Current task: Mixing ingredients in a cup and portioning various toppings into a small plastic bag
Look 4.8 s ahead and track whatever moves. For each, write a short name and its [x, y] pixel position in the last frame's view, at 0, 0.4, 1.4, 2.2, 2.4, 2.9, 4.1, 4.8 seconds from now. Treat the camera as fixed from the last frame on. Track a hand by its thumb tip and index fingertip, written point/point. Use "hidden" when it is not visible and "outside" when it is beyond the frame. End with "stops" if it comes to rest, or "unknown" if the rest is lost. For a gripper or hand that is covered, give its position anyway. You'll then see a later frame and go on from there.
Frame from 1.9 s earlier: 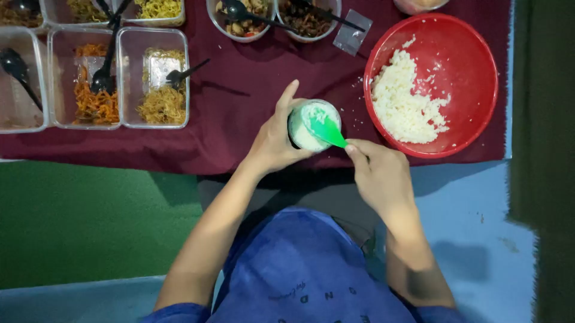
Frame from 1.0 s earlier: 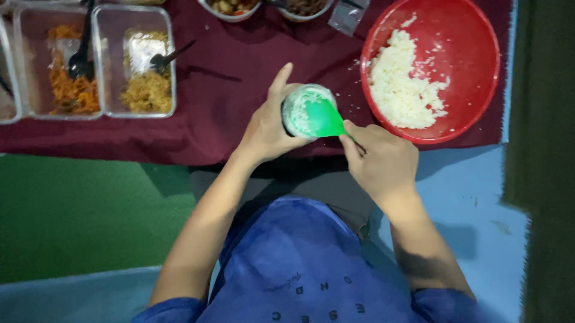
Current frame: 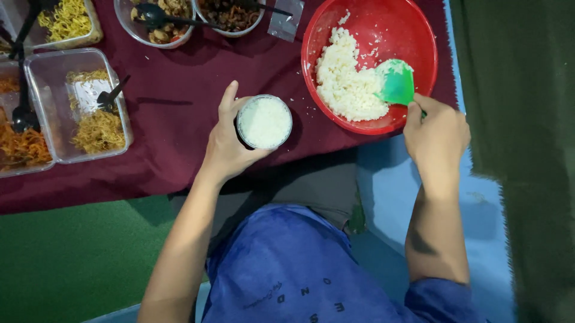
small cup of white rice: [264, 122] [264, 123] [260, 126] [256, 127] [254, 128] [256, 129] [261, 126] [263, 127]
green plastic rice spoon: [400, 88] [397, 97] [281, 118] [279, 130] [282, 127] [280, 119] [276, 131] [278, 126]
right hand: [418, 105]/[414, 96] [420, 112]/[413, 105] [310, 144]/[301, 131] [306, 149]/[301, 140] [309, 143]/[304, 137] [307, 136]/[302, 126] [298, 142]/[296, 138] [301, 139]/[295, 133]

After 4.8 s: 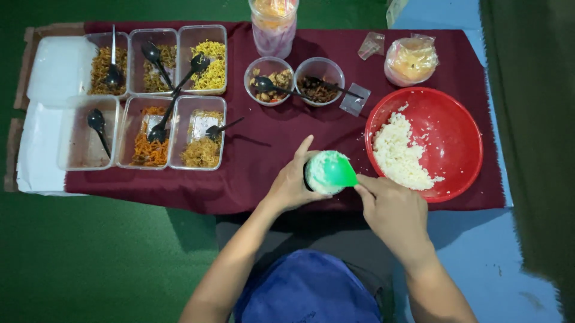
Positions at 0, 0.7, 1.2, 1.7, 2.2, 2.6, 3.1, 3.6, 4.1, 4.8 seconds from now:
green plastic rice spoon: [341, 173] [342, 177] [337, 174] [335, 174] [346, 181] [353, 184] [344, 175] [341, 176] [347, 173] [343, 180]
right hand: [359, 187]/[354, 182] [360, 190]/[358, 186] [354, 188]/[352, 184] [352, 186]/[347, 180] [367, 194]/[360, 188] [375, 193]/[369, 189] [368, 185]/[359, 183] [362, 186]/[357, 185] [368, 188]/[366, 186] [360, 193]/[360, 190]

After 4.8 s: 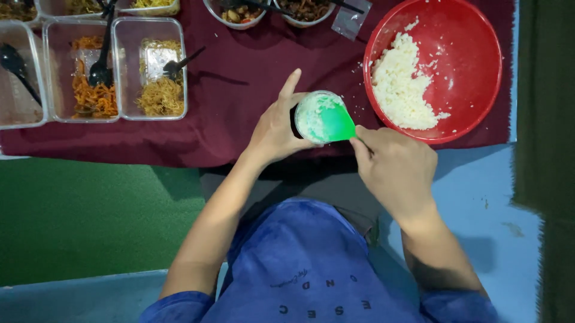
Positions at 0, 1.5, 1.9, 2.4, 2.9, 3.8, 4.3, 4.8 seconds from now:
green plastic rice spoon: [337, 124] [358, 120] [338, 118] [335, 125] [332, 124] [331, 122] [330, 121] [328, 125]
left hand: [322, 145]/[295, 71] [334, 143]/[298, 75] [311, 146]/[311, 72] [312, 145]/[314, 86] [316, 140]/[309, 87] [317, 144]/[307, 84] stops
right hand: [357, 139]/[356, 135] [378, 143]/[377, 129] [355, 134]/[353, 124] [353, 140]/[350, 131] [354, 140]/[346, 131] [350, 139]/[349, 126] [349, 139]/[344, 128] [348, 143]/[341, 132]

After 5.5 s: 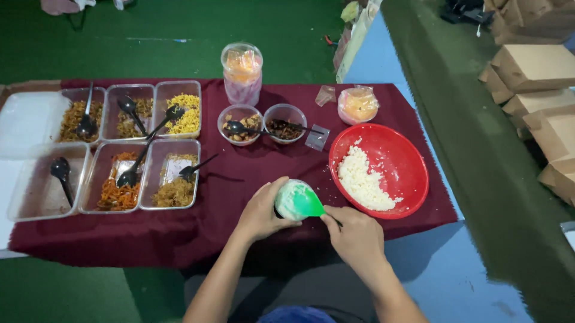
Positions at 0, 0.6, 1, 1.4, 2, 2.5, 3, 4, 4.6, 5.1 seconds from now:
right hand: [326, 218]/[324, 208] [324, 222]/[320, 216] [324, 216]/[320, 213] [322, 207]/[318, 206] [324, 209]/[319, 209] [325, 213]/[319, 212] [321, 214]/[318, 210] [321, 212]/[320, 210] [323, 215]/[321, 209] [318, 215]/[317, 210]

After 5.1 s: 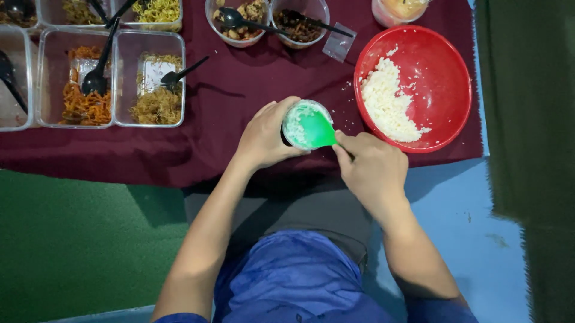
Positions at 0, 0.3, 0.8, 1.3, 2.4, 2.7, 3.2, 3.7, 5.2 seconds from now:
small cup of white rice: [305, 125] [305, 124] [305, 124] [305, 125] [305, 126] [306, 125] [303, 125] [304, 111] [303, 106]
green plastic rice spoon: [319, 130] [317, 129] [320, 130] [322, 131] [335, 124] [412, 104] [410, 111] [466, 127] [466, 127]
red bowl of rice: [412, 89] [412, 89] [412, 89] [412, 89] [412, 89] [412, 89] [412, 89] [418, 88] [450, 84]
left hand: [309, 154]/[299, 100] [306, 155]/[298, 99] [308, 154]/[298, 99] [308, 154]/[300, 99] [306, 155]/[299, 98] [306, 154]/[298, 102] [305, 155]/[295, 99] [303, 141]/[299, 83] outside
right hand: [336, 144]/[336, 139] [333, 143]/[334, 138] [337, 144]/[337, 139] [341, 147]/[339, 138] [357, 141]/[354, 133] [432, 128]/[435, 121] [427, 130]/[439, 120] [375, 136]/[385, 130] [452, 147]/[467, 139]

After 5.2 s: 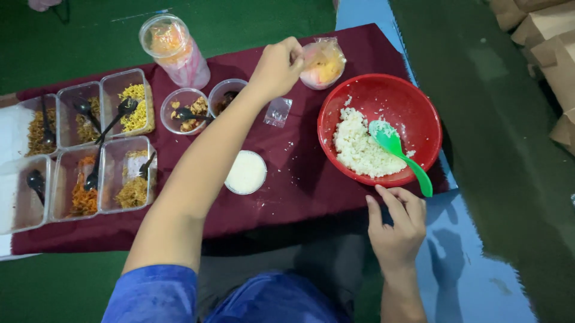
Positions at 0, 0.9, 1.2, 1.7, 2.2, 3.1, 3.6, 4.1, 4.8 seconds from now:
small cup of white rice: [245, 172] [245, 172] [245, 172] [245, 172] [245, 172] [241, 174] [276, 146] [282, 147] [282, 147]
small zip bag with pink seal: hidden [297, 74] [291, 106] [215, 137] [188, 193] [185, 209] [187, 205] [175, 211] [178, 213]
round cup of dark brown topping with spoon: [227, 97] [227, 97] [227, 97] [227, 97] [227, 97] [227, 97] [227, 97] [231, 104] [232, 186]
left hand: [297, 60]/[300, 62] [294, 73]/[296, 71] [276, 103]/[280, 104] [191, 144]/[196, 150] [171, 205]/[175, 208] [171, 222]/[175, 222] [178, 219]/[179, 217] [165, 226]/[165, 226] [175, 225]/[176, 222]
right hand: [371, 195]/[379, 185] [341, 97]/[363, 65] [310, 113]/[311, 102] [321, 74]/[324, 81] [318, 83]/[318, 81] [239, 198]/[232, 151] [258, 169]/[258, 131] [253, 111]/[246, 106] [256, 183]/[259, 187]

